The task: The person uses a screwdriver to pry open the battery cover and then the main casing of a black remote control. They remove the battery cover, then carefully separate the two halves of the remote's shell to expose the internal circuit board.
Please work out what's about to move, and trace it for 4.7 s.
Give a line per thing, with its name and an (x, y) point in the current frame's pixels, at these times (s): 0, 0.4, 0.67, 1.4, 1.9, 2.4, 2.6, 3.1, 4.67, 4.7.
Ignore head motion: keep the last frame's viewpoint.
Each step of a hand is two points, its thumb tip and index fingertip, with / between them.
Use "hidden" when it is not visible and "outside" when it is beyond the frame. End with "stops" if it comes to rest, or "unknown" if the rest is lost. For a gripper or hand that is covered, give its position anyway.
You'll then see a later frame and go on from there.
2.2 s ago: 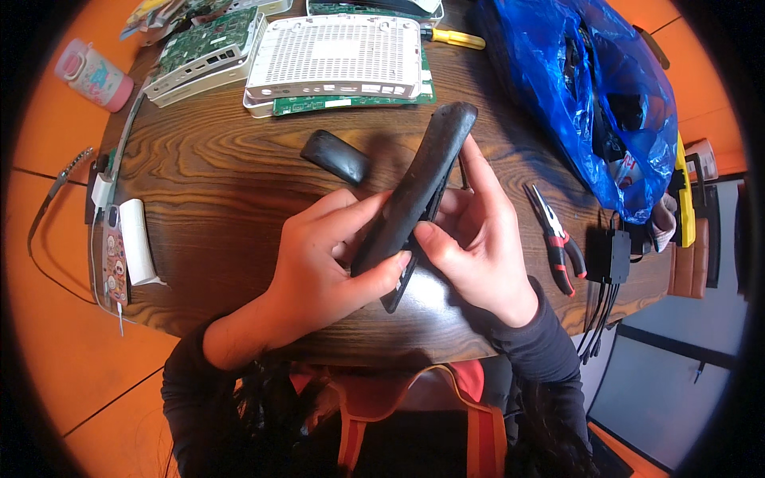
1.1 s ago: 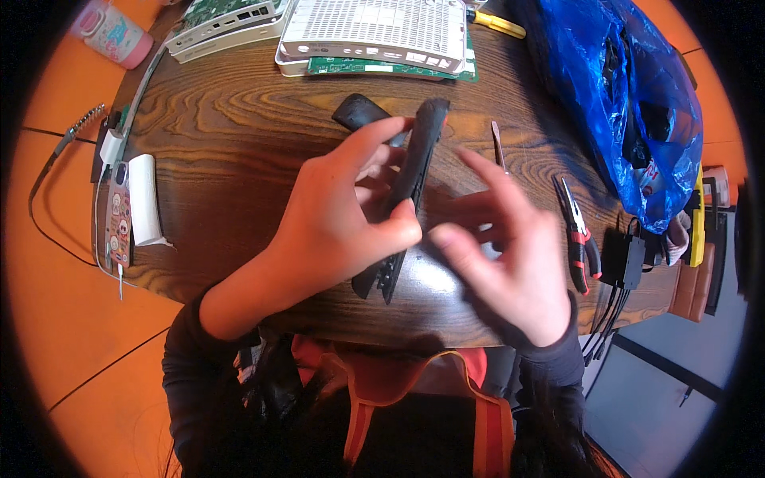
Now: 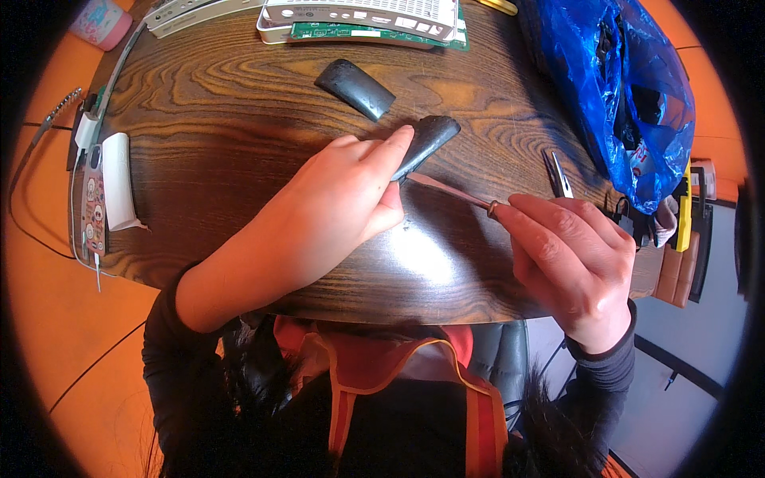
black remote control: (409, 158) (407, 156) (411, 164) (421, 162) (419, 183) (424, 179) (426, 187) (412, 187) (409, 152) (408, 152)
red-handled flathead screwdriver: (491, 209) (488, 211) (491, 212) (519, 208) (504, 150) (499, 146) stops
left hand: (381, 191)/(413, 127) (378, 190)/(411, 126) (373, 196)/(405, 135) (385, 199)/(414, 140) (409, 161)/(442, 142) (396, 211)/(424, 132) (401, 217)/(431, 138) (400, 148)/(430, 144) (440, 212)/(423, 165) (441, 210)/(424, 164)
right hand: (529, 235)/(515, 209) (532, 241)/(501, 209) (519, 232)/(485, 204) (549, 234)/(539, 210) (515, 168)/(513, 135) (438, 193)/(463, 100) (443, 202)/(458, 106) (491, 162)/(521, 95) (418, 259)/(426, 205) (418, 262)/(424, 205)

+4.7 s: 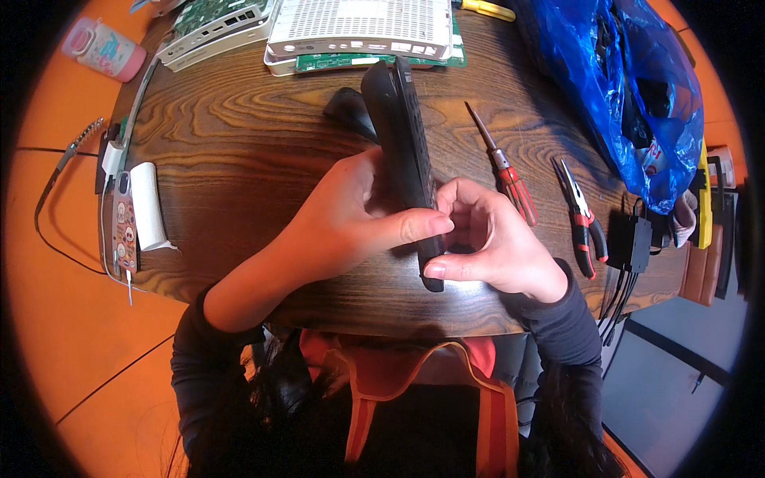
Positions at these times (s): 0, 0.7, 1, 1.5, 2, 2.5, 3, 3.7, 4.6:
black remote control: (412, 173) (394, 164) (392, 160) (390, 152) (401, 143) (402, 135) (395, 184) (401, 213) (408, 213)
red-handled flathead screwdriver: (501, 163) (528, 142) (522, 169) (490, 165) (474, 214) (472, 200) (484, 170) (498, 198) (498, 198)
left hand: (442, 228)/(428, 184) (407, 164)/(412, 174) (410, 170)/(407, 165) (415, 170)/(384, 157) (417, 174)/(371, 148) (408, 167)/(380, 136) (380, 123)/(424, 174) (402, 150)/(431, 214) (408, 157)/(426, 220)
right hand: (427, 277)/(433, 222) (523, 153)/(520, 134) (535, 177)/(506, 127) (508, 186)/(467, 135) (474, 218)/(435, 174) (481, 203)/(442, 167) (501, 195)/(489, 157) (511, 146)/(498, 123) (534, 166)/(532, 134)

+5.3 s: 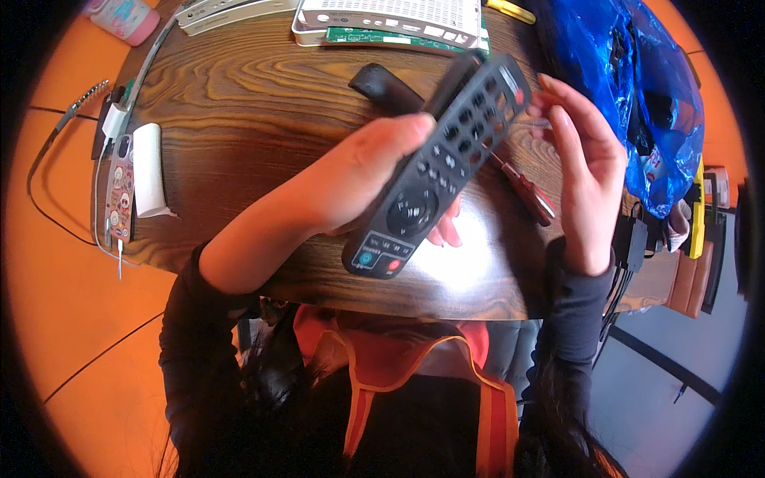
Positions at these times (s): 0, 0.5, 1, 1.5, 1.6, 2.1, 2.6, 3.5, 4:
black remote control: (430, 167) (414, 123) (402, 111) (394, 110) (395, 108) (394, 115) (390, 109) (379, 109) (379, 110)
red-handled flathead screwdriver: (508, 171) (536, 175) (513, 203) (521, 219) (515, 219) (500, 234) (514, 215) (515, 203) (475, 230)
left hand: (430, 103)/(461, 178) (392, 67)/(440, 97) (418, 96)/(418, 83) (416, 108)/(403, 87) (414, 110)/(402, 88) (419, 130)/(396, 83) (404, 117)/(395, 83) (391, 145)/(397, 65) (400, 140)/(388, 72)
right hand: (554, 113)/(543, 85) (533, 188)/(536, 169) (519, 253)/(535, 196) (537, 273)/(543, 227) (530, 268)/(536, 228) (543, 287)/(517, 242) (550, 279)/(539, 228) (518, 237)/(521, 205) (503, 271)/(498, 233)

